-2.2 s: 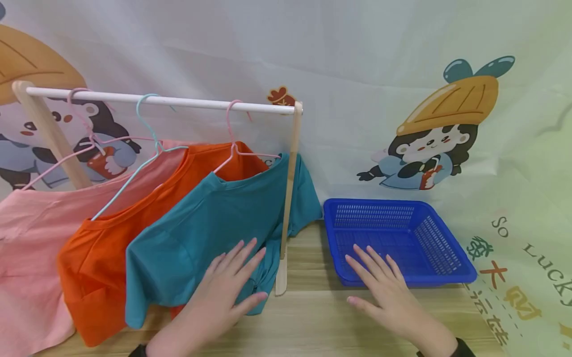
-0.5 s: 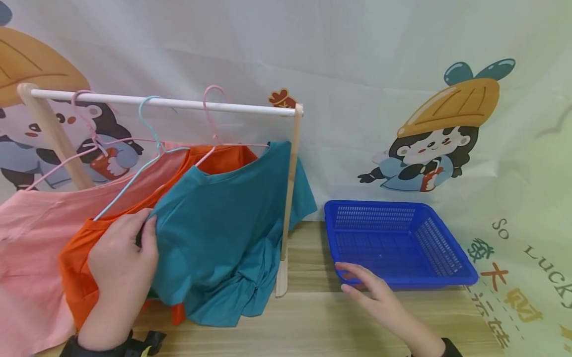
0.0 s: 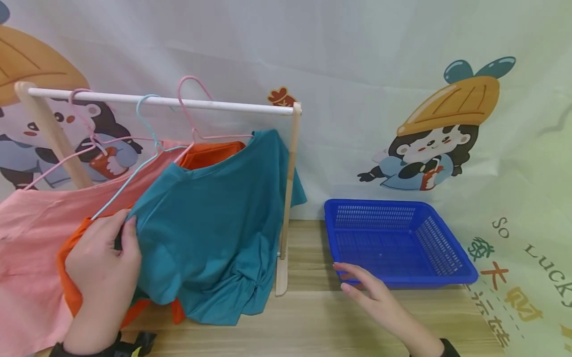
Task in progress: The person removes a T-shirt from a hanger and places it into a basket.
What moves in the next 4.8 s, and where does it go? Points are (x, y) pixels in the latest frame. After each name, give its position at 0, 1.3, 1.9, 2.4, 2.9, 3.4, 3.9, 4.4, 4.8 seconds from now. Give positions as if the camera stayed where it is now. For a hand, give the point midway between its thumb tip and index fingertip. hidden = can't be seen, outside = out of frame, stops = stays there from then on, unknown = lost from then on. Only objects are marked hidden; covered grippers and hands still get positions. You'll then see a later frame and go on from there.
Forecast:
teal T-shirt: (214, 228) hidden (208, 296) (233, 303) (239, 302) (241, 295) (247, 289) (260, 302) (269, 316)
pink hanger: (196, 143) hidden (250, 257) (283, 269) (320, 264) (347, 261) (357, 258) (357, 255) (341, 259)
right hand: (328, 267) (316, 253) (276, 243) (273, 266) (306, 256) (333, 253) (345, 249) (347, 247) (334, 251)

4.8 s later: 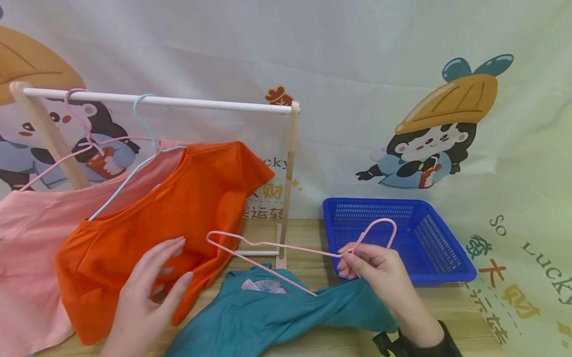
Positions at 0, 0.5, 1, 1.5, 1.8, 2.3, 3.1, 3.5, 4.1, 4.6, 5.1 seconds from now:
pink hanger: (340, 258) (320, 278) (294, 257) (260, 244) (189, 197) (165, 176) (174, 169) (203, 149) (243, 160) stops
orange T-shirt: (161, 224) (161, 224) (161, 224) (161, 224) (161, 224) (161, 224) (161, 224) (161, 224) (161, 224) (161, 224) (164, 236)
left hand: (191, 251) (239, 274) (212, 263) (172, 258) (126, 248) (95, 243) (100, 232) (140, 200) (185, 204) (130, 197) (101, 221)
right hand: (332, 250) (313, 266) (329, 270) (343, 263) (346, 263) (336, 270) (312, 275) (307, 278) (302, 276) (264, 301) (266, 310)

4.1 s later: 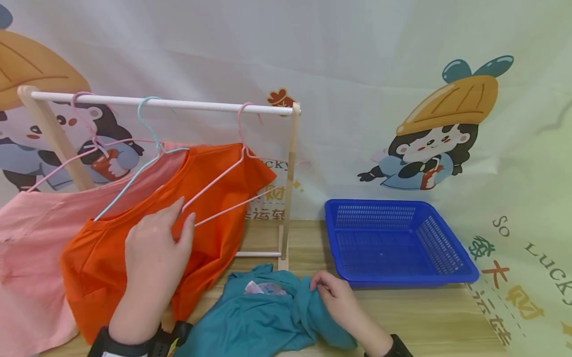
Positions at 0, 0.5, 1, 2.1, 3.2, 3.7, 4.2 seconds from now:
teal T-shirt: (266, 317) (260, 319) (260, 319) (289, 317) (395, 209) (379, 241) (370, 249)
orange T-shirt: (183, 223) (183, 223) (167, 235) (169, 238) (171, 238) stops
left hand: (188, 204) (134, 198) (106, 221) (107, 226) (108, 226) (112, 228) (115, 227)
right hand: (304, 276) (266, 301) (269, 311) (306, 281) (414, 183) (393, 217) (383, 226)

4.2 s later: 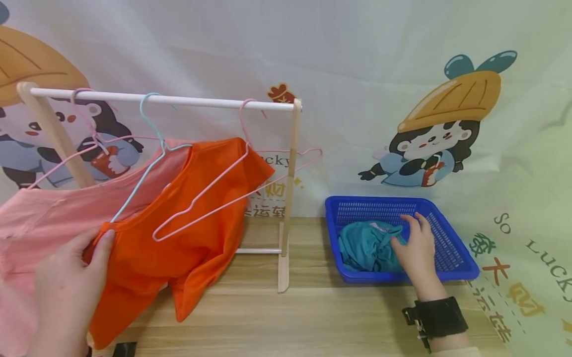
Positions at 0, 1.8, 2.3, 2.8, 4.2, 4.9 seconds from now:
orange T-shirt: (174, 238) hidden hidden (167, 296) (219, 312) (231, 315)
light blue hanger: (164, 153) hidden hidden (176, 261) (278, 288) (296, 291)
right hand: (384, 223) (362, 231) (361, 232) (358, 234) (278, 285) (289, 287)

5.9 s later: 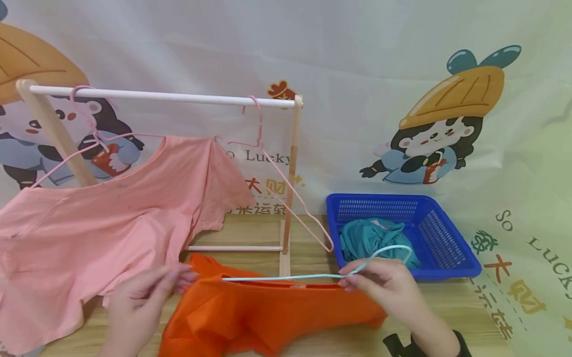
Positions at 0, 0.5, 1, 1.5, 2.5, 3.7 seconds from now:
orange T-shirt: (264, 312) (285, 315) (281, 317) (276, 315) (283, 322) (279, 317)
light blue hanger: (341, 278) (348, 270) (349, 272) (350, 263) (324, 278) (280, 259)
left hand: (182, 265) (211, 260) (208, 273) (199, 268) (228, 267) (173, 260)
right hand: (337, 269) (341, 265) (344, 265) (343, 258) (320, 269) (355, 277)

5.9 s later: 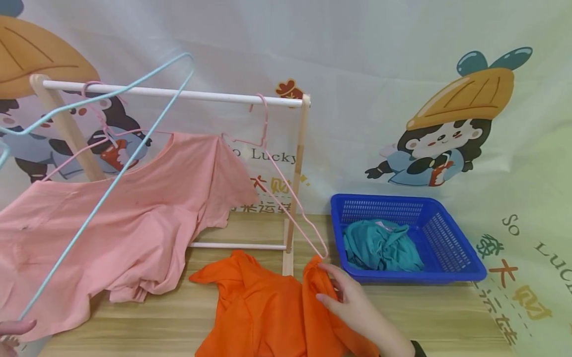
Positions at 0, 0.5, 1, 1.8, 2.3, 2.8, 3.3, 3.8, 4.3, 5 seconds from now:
light blue hanger: hidden hidden hidden (184, 147) (208, 159) (225, 158) (234, 159) (222, 155) stops
right hand: (309, 272) (304, 276) (302, 279) (299, 282) (296, 283) (294, 285) (292, 287) (291, 287) (288, 291) unknown

